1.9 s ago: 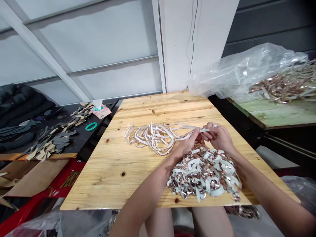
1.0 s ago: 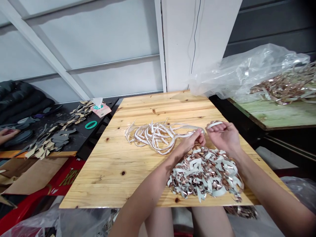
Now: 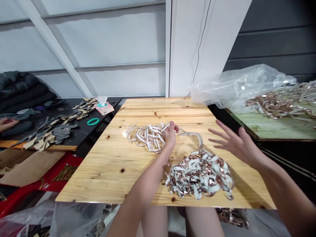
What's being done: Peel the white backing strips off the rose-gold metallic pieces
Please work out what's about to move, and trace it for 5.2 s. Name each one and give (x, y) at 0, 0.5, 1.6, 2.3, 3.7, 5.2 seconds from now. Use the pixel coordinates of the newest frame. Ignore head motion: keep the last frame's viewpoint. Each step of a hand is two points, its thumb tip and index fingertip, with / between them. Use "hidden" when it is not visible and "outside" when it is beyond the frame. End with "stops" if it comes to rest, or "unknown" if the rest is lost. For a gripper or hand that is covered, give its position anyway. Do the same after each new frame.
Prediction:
rose-gold and white strap piece: (165, 128) (172, 140) hidden hidden hidden hidden
rose-gold and white strap piece: (197, 136) (204, 129) (191, 130) (195, 140) (192, 139) (197, 135)
left hand: (170, 121)/(178, 131) (185, 128)/(185, 139) (185, 126)/(184, 131) (195, 133)/(190, 143) (192, 129)/(188, 142) (198, 133)/(196, 141)
right hand: (229, 135)/(212, 127) (207, 132)/(208, 132) (198, 134)/(195, 136) (195, 137)/(191, 138) (198, 132)/(195, 135) (197, 134)/(197, 139)

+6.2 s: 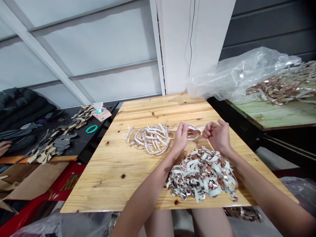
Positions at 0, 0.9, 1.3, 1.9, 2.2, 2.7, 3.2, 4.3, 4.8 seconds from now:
rose-gold and white strap piece: (193, 132) (195, 132) (195, 130) (192, 133) (190, 132) (183, 132) (181, 131) (182, 135) (184, 134)
white backing strip: hidden hidden (206, 127) (205, 128) (210, 125) (198, 130) (207, 126) (197, 132) (198, 131)
left hand: (188, 124)/(190, 129) (193, 128)/(195, 137) (190, 126)/(195, 137) (198, 130)/(202, 141) (194, 127)/(196, 137) (187, 128)/(193, 134) (187, 127)/(192, 133) (194, 129)/(195, 137) unknown
right hand: (214, 120)/(210, 131) (201, 126)/(203, 133) (208, 124)/(210, 132) (208, 123)/(211, 130) (216, 121)/(218, 128) (197, 129)/(198, 132) (201, 126)/(201, 129) (193, 132)/(197, 138) (200, 127)/(207, 132)

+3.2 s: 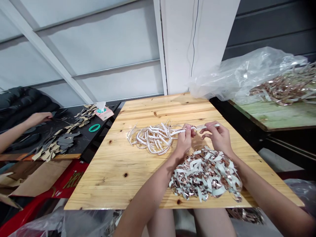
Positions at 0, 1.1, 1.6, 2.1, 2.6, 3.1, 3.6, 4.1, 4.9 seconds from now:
white backing strip: (210, 126) (200, 132) (201, 131) (206, 130) (208, 129) (218, 124) (245, 118) hidden hidden
left hand: (190, 127)/(195, 133) (197, 129)/(198, 137) unknown
right hand: (204, 126)/(204, 129) (196, 132)/(199, 138) (203, 127)/(210, 132) (207, 127)/(214, 133) (212, 125)/(219, 131) (225, 121)/(231, 128) (254, 119)/(264, 126) (217, 160)/(204, 152) (219, 129)/(224, 135)

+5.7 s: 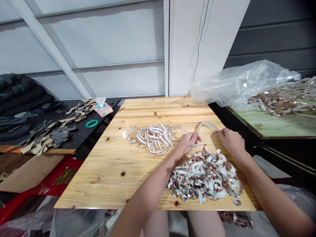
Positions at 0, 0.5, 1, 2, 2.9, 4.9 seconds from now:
rose-gold and white strap piece: (208, 124) (199, 124) (193, 132) (195, 137) (194, 134) (201, 142)
right hand: (218, 132)/(220, 135) (208, 133)/(207, 138) (200, 139)/(199, 141) (200, 137)/(201, 140) (200, 138)/(202, 140) (204, 138)/(205, 140)

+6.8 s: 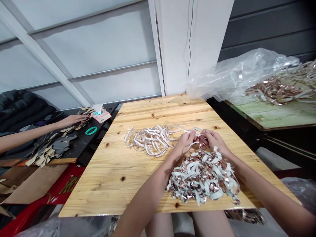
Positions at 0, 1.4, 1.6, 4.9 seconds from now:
white backing strip: hidden (207, 132) (209, 131) (218, 128)
right hand: (198, 132)/(204, 140) (211, 128)/(218, 134) (214, 128)/(221, 133) (225, 127)/(232, 132)

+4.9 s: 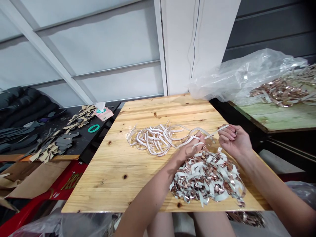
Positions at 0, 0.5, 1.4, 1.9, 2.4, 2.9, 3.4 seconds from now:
rose-gold and white strap piece: hidden (189, 140) (175, 134) hidden hidden hidden hidden
white backing strip: (222, 128) (230, 127) hidden hidden hidden hidden hidden
rose-gold and white strap piece: (200, 130) (200, 130) (200, 130) (205, 127) (193, 130) (198, 130) (198, 135)
right hand: (229, 127)/(237, 133) (237, 128)/(243, 133) (264, 186)/(197, 153) (212, 136)/(216, 139) (203, 138)/(197, 139) (201, 138)/(200, 142) (202, 136)/(197, 136)

